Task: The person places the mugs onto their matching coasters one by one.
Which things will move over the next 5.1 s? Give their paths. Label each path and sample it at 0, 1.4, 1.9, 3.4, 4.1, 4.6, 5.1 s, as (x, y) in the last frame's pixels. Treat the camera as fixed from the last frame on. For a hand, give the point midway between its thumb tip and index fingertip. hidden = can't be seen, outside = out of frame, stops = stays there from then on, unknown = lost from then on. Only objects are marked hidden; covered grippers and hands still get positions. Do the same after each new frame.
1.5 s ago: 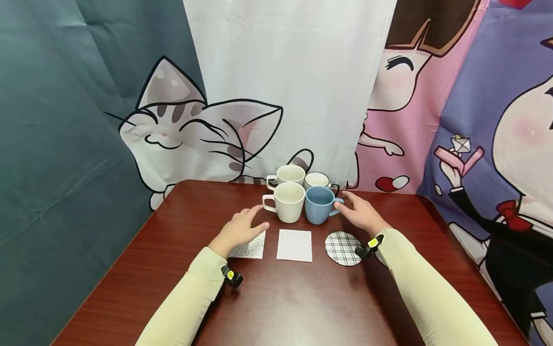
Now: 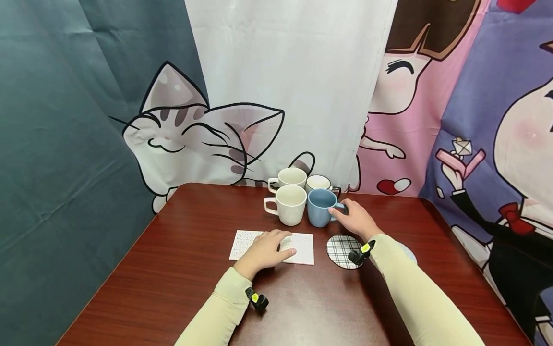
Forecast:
blue mug: (321, 208) (328, 208) (329, 207) (328, 207) (337, 205) (357, 205) (378, 208)
left hand: (293, 243) (292, 246) (294, 247) (293, 246) (295, 245) (310, 248) (337, 249)
right hand: (335, 209) (334, 217) (332, 216) (331, 219) (340, 215) (360, 216) (383, 220)

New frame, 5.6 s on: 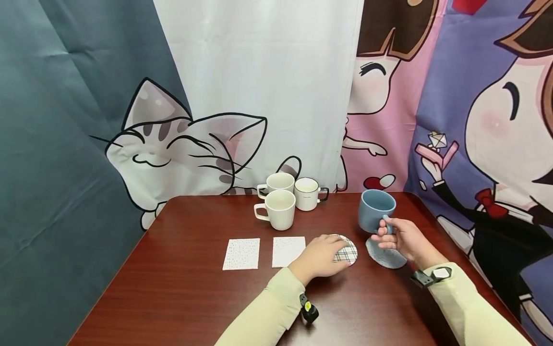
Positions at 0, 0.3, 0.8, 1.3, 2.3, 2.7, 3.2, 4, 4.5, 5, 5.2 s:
blue mug: (376, 210) (384, 217) (392, 225) (393, 227) (393, 232) stops
left hand: (350, 255) (360, 262) (376, 269) (380, 272) unknown
right hand: (384, 224) (393, 231) (403, 241) (404, 244) (404, 251) (404, 251) (404, 252) (400, 251) stops

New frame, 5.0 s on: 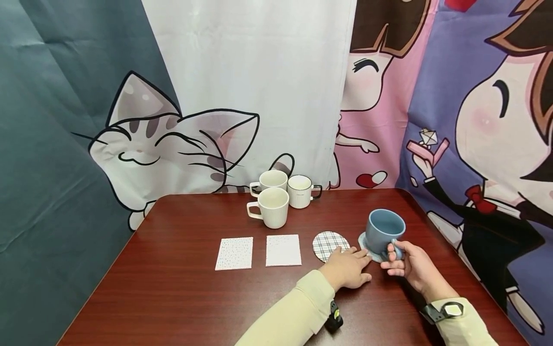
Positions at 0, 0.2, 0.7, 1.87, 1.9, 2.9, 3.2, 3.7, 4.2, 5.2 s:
left hand: (374, 271) (373, 270) (371, 267) (326, 254) (325, 255) (315, 260) (312, 259) stops
right hand: (393, 249) (393, 248) (396, 244) (398, 218) (397, 218) (346, 190) (329, 186) (317, 184) (306, 185) (291, 184)

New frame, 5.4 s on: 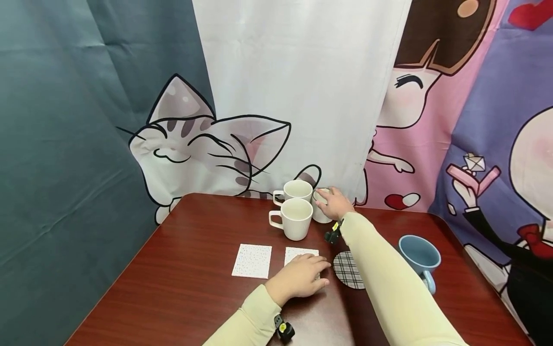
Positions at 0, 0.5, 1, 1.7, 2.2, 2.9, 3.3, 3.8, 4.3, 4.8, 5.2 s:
white mug with black rim and handle: (321, 207) (328, 213) (334, 218) (338, 222) (338, 223) (338, 224) (338, 223) (341, 224) stops
right hand: (316, 196) (325, 201) (330, 207) (333, 212) (333, 214) (334, 214) (334, 215) (356, 209) (346, 234) stops

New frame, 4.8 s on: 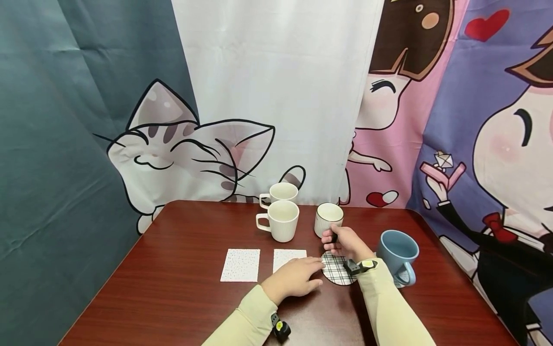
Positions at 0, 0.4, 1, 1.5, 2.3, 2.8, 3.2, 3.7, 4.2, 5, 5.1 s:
white mug with black rim and handle: (328, 221) (329, 221) (331, 214) (337, 221) (341, 240) (338, 248) (340, 251) stops
right hand: (327, 232) (330, 231) (334, 227) (343, 236) (347, 257) (345, 264) (345, 267) stops

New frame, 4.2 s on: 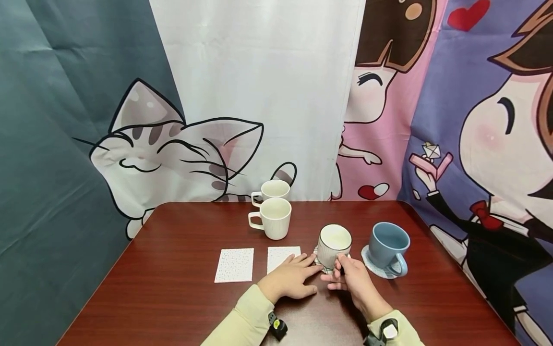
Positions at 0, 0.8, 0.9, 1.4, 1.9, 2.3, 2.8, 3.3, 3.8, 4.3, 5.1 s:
right hand: (338, 263) (338, 263) (338, 263) (338, 264) (338, 263) (348, 249) (335, 233) (320, 232) (306, 237) (295, 248) (287, 266)

